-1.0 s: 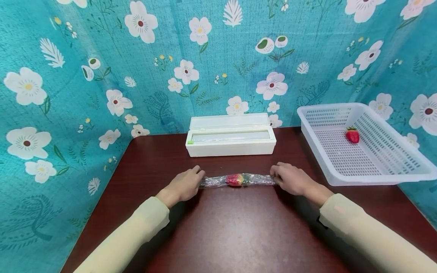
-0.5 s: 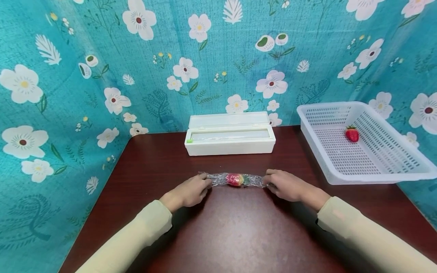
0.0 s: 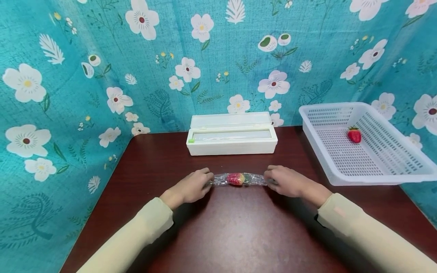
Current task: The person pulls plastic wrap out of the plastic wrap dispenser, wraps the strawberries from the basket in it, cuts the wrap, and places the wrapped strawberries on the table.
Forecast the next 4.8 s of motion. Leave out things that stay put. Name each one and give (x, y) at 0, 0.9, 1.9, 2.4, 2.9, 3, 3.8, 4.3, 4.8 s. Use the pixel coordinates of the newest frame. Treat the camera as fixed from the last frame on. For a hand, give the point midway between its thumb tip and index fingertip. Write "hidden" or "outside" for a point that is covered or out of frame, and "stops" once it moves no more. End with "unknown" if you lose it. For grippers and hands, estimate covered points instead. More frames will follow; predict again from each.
left hand: (216, 184) (219, 186) (220, 185) (223, 180) (231, 182) (232, 180) (234, 173) (235, 173) (238, 180)
right hand: (270, 185) (257, 176) (239, 181) (239, 180) (239, 179) (240, 179) (238, 175) (241, 182) (241, 183)

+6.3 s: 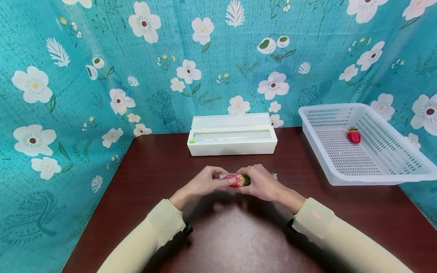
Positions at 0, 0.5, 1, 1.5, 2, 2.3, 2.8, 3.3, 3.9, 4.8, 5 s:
plastic-wrapped strawberry: (236, 180) (233, 176) (230, 172) (238, 177) (239, 177) (239, 175) (239, 176) (242, 180) (242, 183) stops
right hand: (239, 184) (243, 178) (256, 174) (246, 182) (244, 179) (246, 179) (246, 180) (244, 183) (242, 186) (243, 182) (242, 183)

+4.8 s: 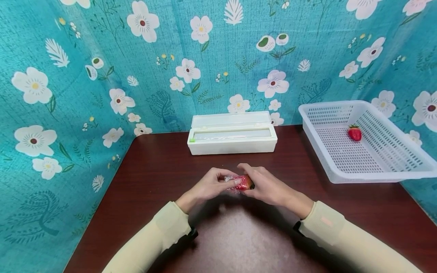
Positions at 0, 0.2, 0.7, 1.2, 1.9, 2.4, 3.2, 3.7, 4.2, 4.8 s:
plastic-wrapped strawberry: (242, 183) (241, 184) (241, 184) (239, 177) (234, 170) (214, 171) (178, 169) (179, 170) (179, 167) (178, 173)
left hand: (244, 182) (243, 183) (242, 182) (238, 178) (235, 174) (218, 174) (180, 171) (179, 171) (181, 169) (197, 144)
right hand: (243, 181) (242, 181) (242, 185) (248, 181) (241, 186) (240, 189) (255, 183) (258, 185) (269, 184) (268, 150)

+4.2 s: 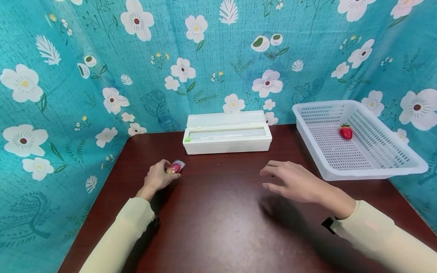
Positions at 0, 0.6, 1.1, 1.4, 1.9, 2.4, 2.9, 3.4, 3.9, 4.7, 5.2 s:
left hand: (177, 170) (193, 144) (203, 139) (203, 141) (200, 141) (200, 143) (202, 139) (202, 141) (202, 141) (200, 138) (199, 136)
right hand: (265, 182) (264, 149) (261, 136) (259, 137) (262, 137) (264, 136) (258, 135) (254, 137) stops

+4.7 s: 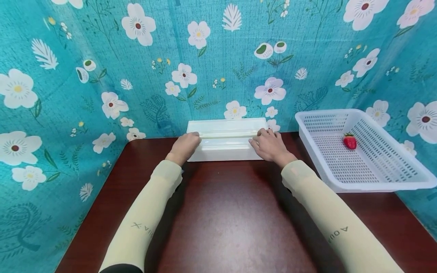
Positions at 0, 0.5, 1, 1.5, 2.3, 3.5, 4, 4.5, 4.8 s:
right hand: (256, 141) (255, 142) (253, 141) (255, 140) (254, 139) (267, 140) (266, 140) (269, 143) (271, 145)

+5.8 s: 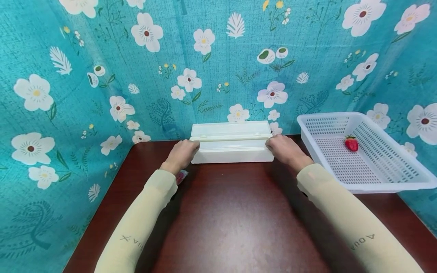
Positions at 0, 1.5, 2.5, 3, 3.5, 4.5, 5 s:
clear plastic wrap sheet: (232, 147) (232, 147) (233, 148) (234, 151) (235, 155) (234, 161) (235, 167)
left hand: (200, 151) (200, 152) (200, 156) (197, 162) (196, 167) (193, 177) (191, 187)
right hand: (274, 149) (274, 150) (277, 152) (281, 158) (284, 162) (286, 172) (287, 185)

